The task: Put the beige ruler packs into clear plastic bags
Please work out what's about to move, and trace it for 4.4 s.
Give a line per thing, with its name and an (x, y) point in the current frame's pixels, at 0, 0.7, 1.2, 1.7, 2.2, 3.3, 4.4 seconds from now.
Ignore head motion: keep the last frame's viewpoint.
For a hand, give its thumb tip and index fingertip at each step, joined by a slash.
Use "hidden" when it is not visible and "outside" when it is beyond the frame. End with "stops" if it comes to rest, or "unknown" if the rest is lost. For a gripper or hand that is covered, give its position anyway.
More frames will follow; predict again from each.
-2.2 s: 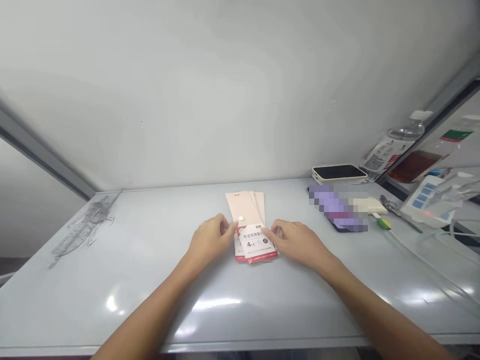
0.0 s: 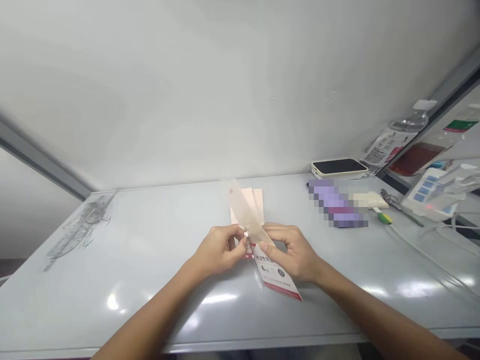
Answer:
beige ruler pack with red and white label: (261, 243) (256, 248) (264, 217) (260, 224) (231, 217) (203, 218) (203, 218)
clear plastic snap bag: (259, 240) (254, 244) (263, 214) (261, 221) (274, 217) hidden (300, 222)
beige ruler pack in clear bag: (249, 218) (249, 218) (249, 218) (249, 218) (249, 218) (251, 217) (261, 241)
left hand: (245, 241)/(245, 251) (240, 242)/(240, 250) (236, 224)/(233, 227) (239, 224)/(248, 228) (219, 207)/(218, 219) (233, 225)/(231, 235) (241, 242)/(239, 252)
right hand: (261, 243)/(253, 254) (258, 246)/(260, 263) (269, 225)/(263, 227) (265, 220)/(258, 224) (273, 210)/(278, 220) (267, 213)/(271, 206) (263, 254)/(256, 262)

